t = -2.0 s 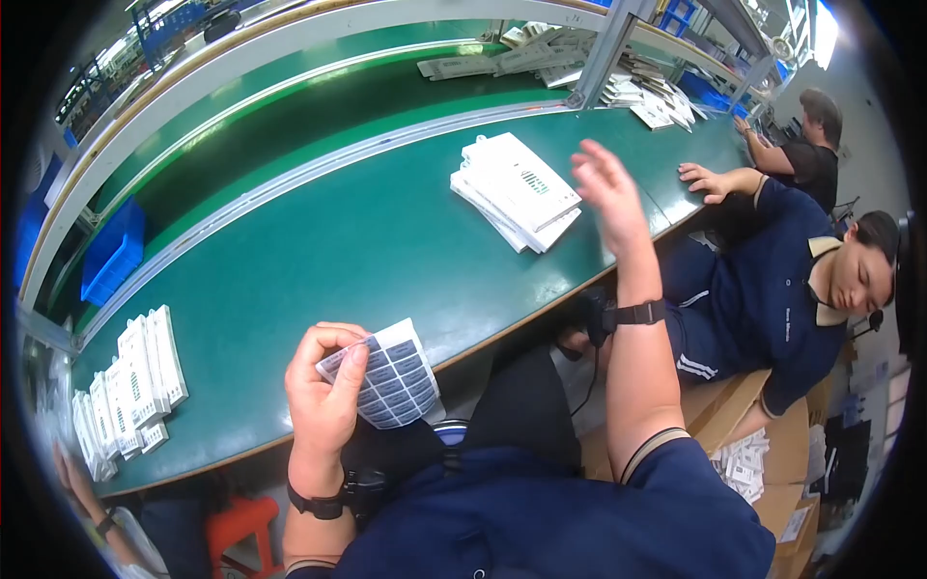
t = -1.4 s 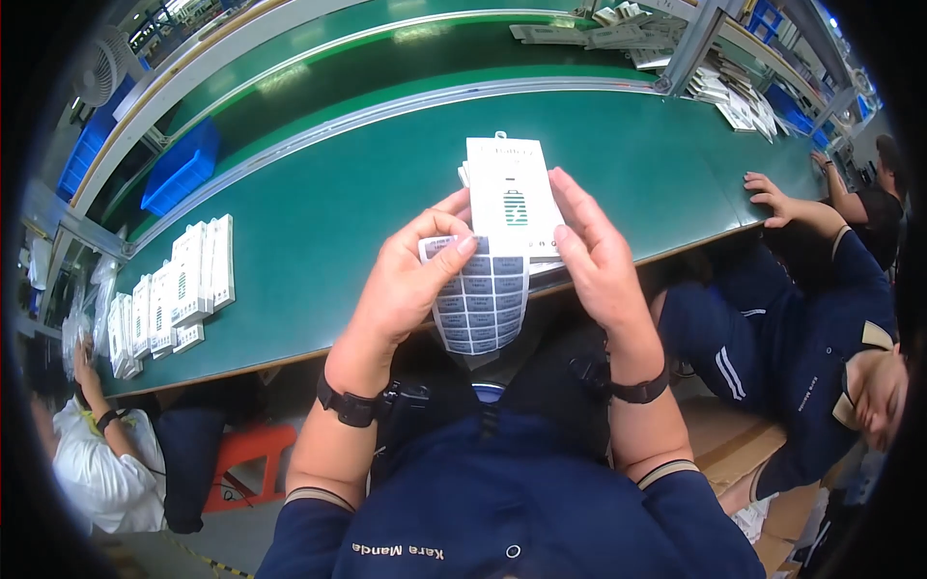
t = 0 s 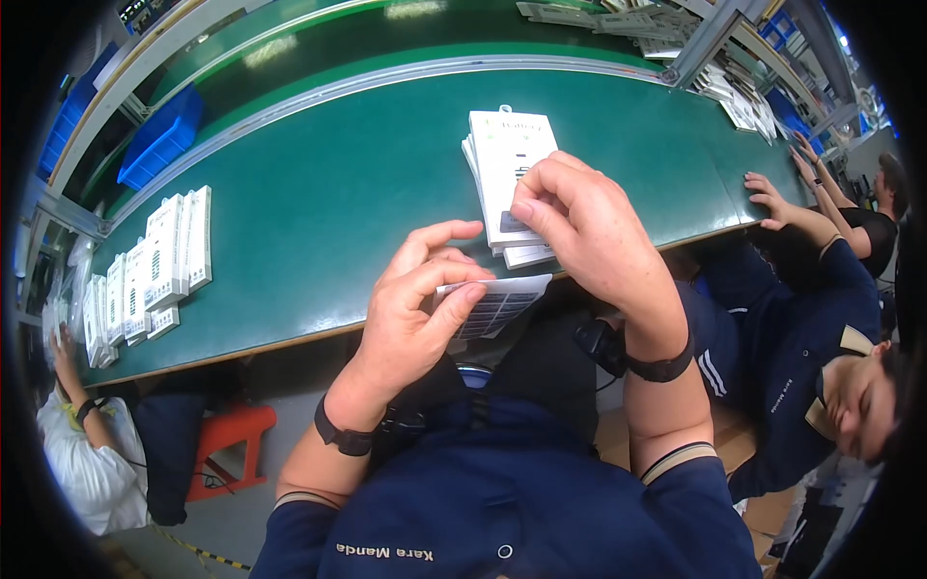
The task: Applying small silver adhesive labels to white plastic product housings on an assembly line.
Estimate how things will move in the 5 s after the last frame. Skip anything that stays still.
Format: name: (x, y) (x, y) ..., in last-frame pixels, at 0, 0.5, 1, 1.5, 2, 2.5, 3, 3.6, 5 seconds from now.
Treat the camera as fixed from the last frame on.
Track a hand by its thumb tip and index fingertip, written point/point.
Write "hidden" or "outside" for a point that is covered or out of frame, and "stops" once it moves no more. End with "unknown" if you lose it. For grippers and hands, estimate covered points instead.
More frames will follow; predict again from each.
sheet of silver labels: (495, 304) (495, 307) (492, 305) (478, 322) (486, 320) (506, 310) (509, 319) (510, 321) (453, 321)
white battery box: (516, 171) (516, 171) (516, 171) (426, 188) (362, 207) stops
white battery box: hidden hidden hidden (517, 189) (517, 189) (517, 189) (517, 189) (518, 193) (367, 201)
left hand: (481, 288)/(487, 278) (480, 291)/(487, 285) (476, 290)/(483, 284) (455, 295)/(466, 289) (435, 272)/(473, 269) (459, 285)/(494, 284) (472, 296)/(503, 292) (472, 296)/(504, 291) (437, 299)/(431, 300)
right hand: (524, 204)/(533, 201) (522, 210)/(533, 208) (511, 216)/(524, 215) (505, 202)/(507, 133) (489, 285)/(475, 268) (533, 217)/(537, 215) (530, 232)/(537, 230) (534, 210)/(544, 176) (483, 278)/(487, 260)

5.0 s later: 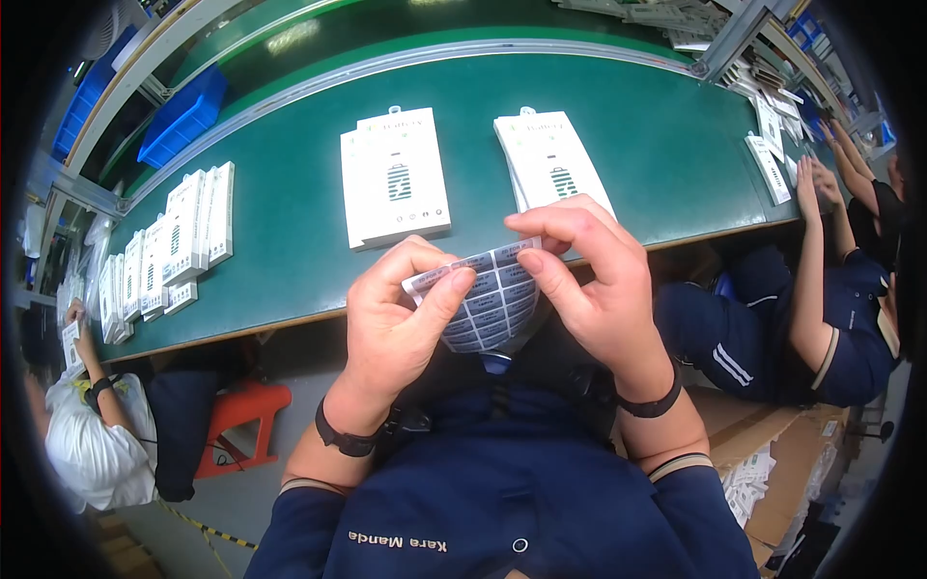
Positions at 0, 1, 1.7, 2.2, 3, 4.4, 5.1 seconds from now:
sheet of silver labels: (485, 300) (506, 324) (523, 329) (542, 317) (483, 310) (519, 330) (517, 335)
white battery box: (553, 169) (553, 169) (553, 169) (550, 167) (389, 178) stops
left hand: (469, 277)/(463, 277) (505, 293)/(492, 301) (527, 301)/(515, 306) (542, 294)/(536, 296) (450, 273)/(461, 253) (497, 272)/(511, 272) (499, 273)/(514, 273)
right hand: (519, 256)/(524, 238) (569, 197)/(572, 196) (557, 207)/(568, 204) (579, 207)/(585, 158) (502, 264)/(478, 240) (545, 277)/(537, 254) (542, 288)/(540, 276)

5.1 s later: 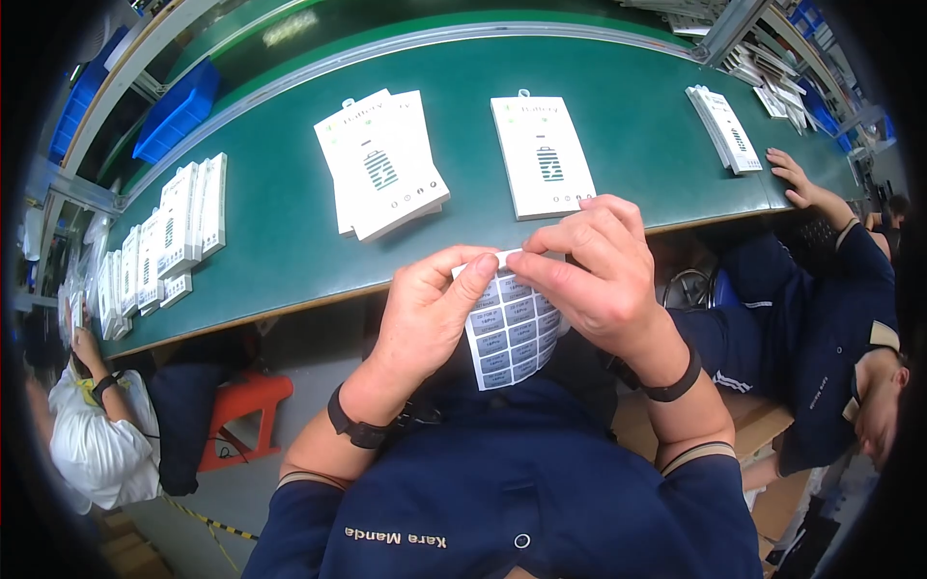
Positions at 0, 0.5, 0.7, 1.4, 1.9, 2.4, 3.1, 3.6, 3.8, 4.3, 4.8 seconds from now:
sheet of silver labels: (510, 321) (521, 321) (522, 321) (530, 317) (543, 303) (421, 283) (509, 309) (509, 313) (515, 313) (525, 297) (532, 306)
white battery box: (542, 155) (542, 155) (542, 155) (545, 153) (538, 143) (359, 141) (353, 147) stops
white battery box: (727, 129) (727, 129) (727, 129) (727, 129) (727, 129) (727, 129) (649, 135) (524, 159) stops
small silver label: hidden (538, 194) (535, 199) (527, 189) (520, 181) hidden hidden hidden hidden hidden hidden
small silver label: hidden hidden hidden hidden hidden hidden hidden hidden hidden (553, 234) (543, 218)
left hand: (491, 258)/(508, 258) (503, 276)/(510, 278) (505, 277)/(510, 278) (514, 271)/(524, 277) (527, 229)/(541, 233) (333, 259)/(357, 248) (476, 258)/(491, 263) (494, 262)/(501, 253) (490, 268)/(513, 245) (472, 248)/(512, 246) (506, 270)/(525, 270)
right hand: (536, 273)/(532, 260) (544, 178)/(552, 177) (537, 182)/(546, 180) (531, 192)/(540, 155) (562, 202)/(567, 147) (512, 159)/(505, 97) (638, 176)/(667, 130) (525, 273)/(513, 233) (527, 267)/(505, 241) (562, 219)/(569, 210) (544, 200)/(558, 195)

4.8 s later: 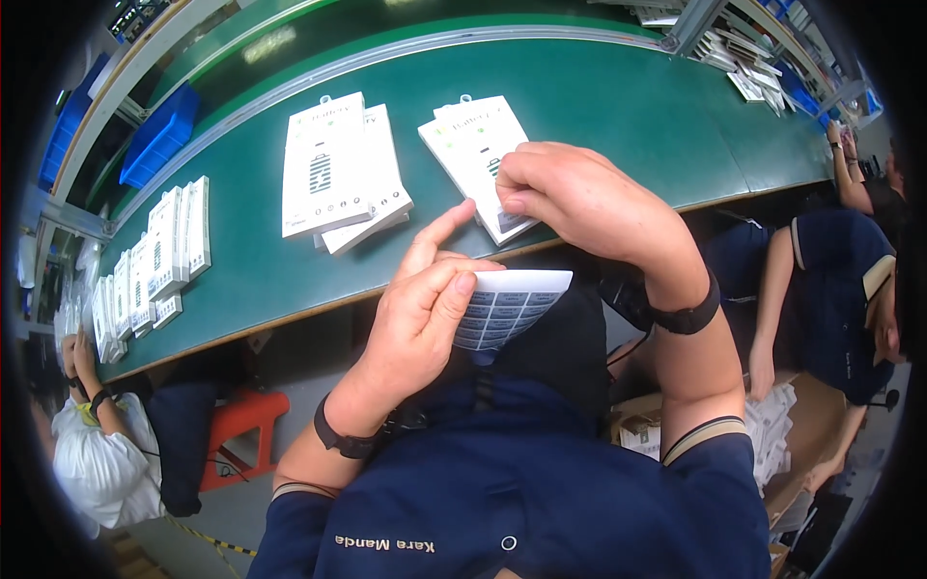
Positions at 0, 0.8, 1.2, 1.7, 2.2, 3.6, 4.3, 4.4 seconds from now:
sheet of silver labels: (504, 307) (511, 302) (500, 314) (352, 307) (416, 323) (461, 333) stops
white battery box: (481, 165) (481, 165) (501, 159) (319, 157) stops
left hand: (475, 274)/(497, 272) (461, 274)/(490, 271) (454, 271)/(481, 280) (261, 261)/(308, 254) (354, 283)/(358, 245) (427, 285)/(412, 297) (423, 281)/(416, 294) (429, 279)/(423, 292)
right hand: (511, 203)/(525, 196) (493, 206)/(498, 163) (517, 207)/(516, 164) (356, 230)/(340, 183) (433, 281)/(418, 219) (480, 286)/(482, 274) (509, 296)/(498, 282) (515, 293)/(504, 279)

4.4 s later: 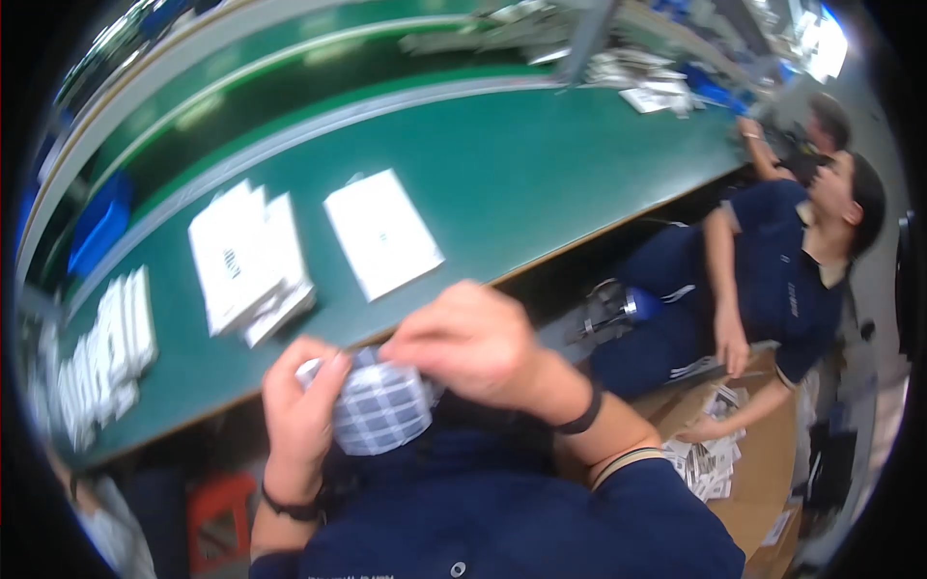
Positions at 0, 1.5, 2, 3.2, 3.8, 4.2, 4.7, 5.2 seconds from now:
sheet of silver labels: (377, 402) (396, 389) (397, 391) (304, 395) (440, 339) (454, 293) (448, 296) (386, 317)
white battery box: (382, 233) (382, 233) (382, 233) (226, 250) (204, 259) (197, 252) (89, 341) hidden
small silver label: (366, 355) (388, 277) (386, 282) hidden hidden hidden hidden hidden
left hand: (340, 359)/(338, 371) (384, 353)/(382, 358) (386, 355)/(383, 362) (267, 372)/(274, 369) (369, 323)/(337, 267) (270, 306)/(268, 291) (143, 398)/(141, 370) (263, 376)/(251, 330)
right hand: (414, 360)/(398, 351) (389, 264)/(394, 263) (389, 270)/(392, 267) (284, 320)/(258, 263) (445, 299)/(445, 277) (468, 265)/(465, 248) (461, 267)/(458, 254) (400, 281)/(399, 274)

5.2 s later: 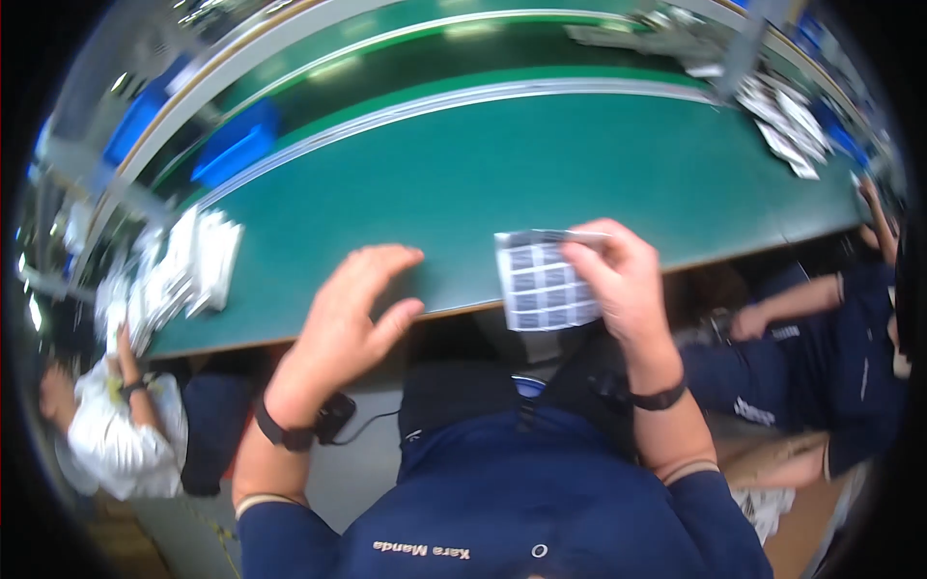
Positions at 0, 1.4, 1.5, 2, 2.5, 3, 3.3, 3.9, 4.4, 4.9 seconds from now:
sheet of silver labels: (547, 279) (544, 374) (536, 370) (420, 244) (229, 150) hidden hidden hidden hidden hidden
white backing paper strip: hidden (605, 374) (599, 365) (601, 308) (603, 295) (630, 289) (695, 414) (542, 376) (531, 394) (532, 333)
left hand: (411, 301)/(414, 255) (582, 323)/(569, 337) (575, 306)/(568, 325) (379, 210)/(381, 219) (210, 138)/(212, 147) (469, 305)/(496, 230) (576, 418)/(613, 353) (531, 363)/(529, 356) (515, 378)/(528, 359) (516, 345)/(509, 327)
right hand: (569, 249)/(569, 242) (567, 346)/(588, 337) (563, 336)/(584, 331) (627, 252)/(629, 263) (619, 247)/(624, 256) (649, 230)/(639, 240) (772, 330)/(744, 353) (550, 372)/(550, 371) (524, 372)/(530, 339) (554, 346)/(562, 321)

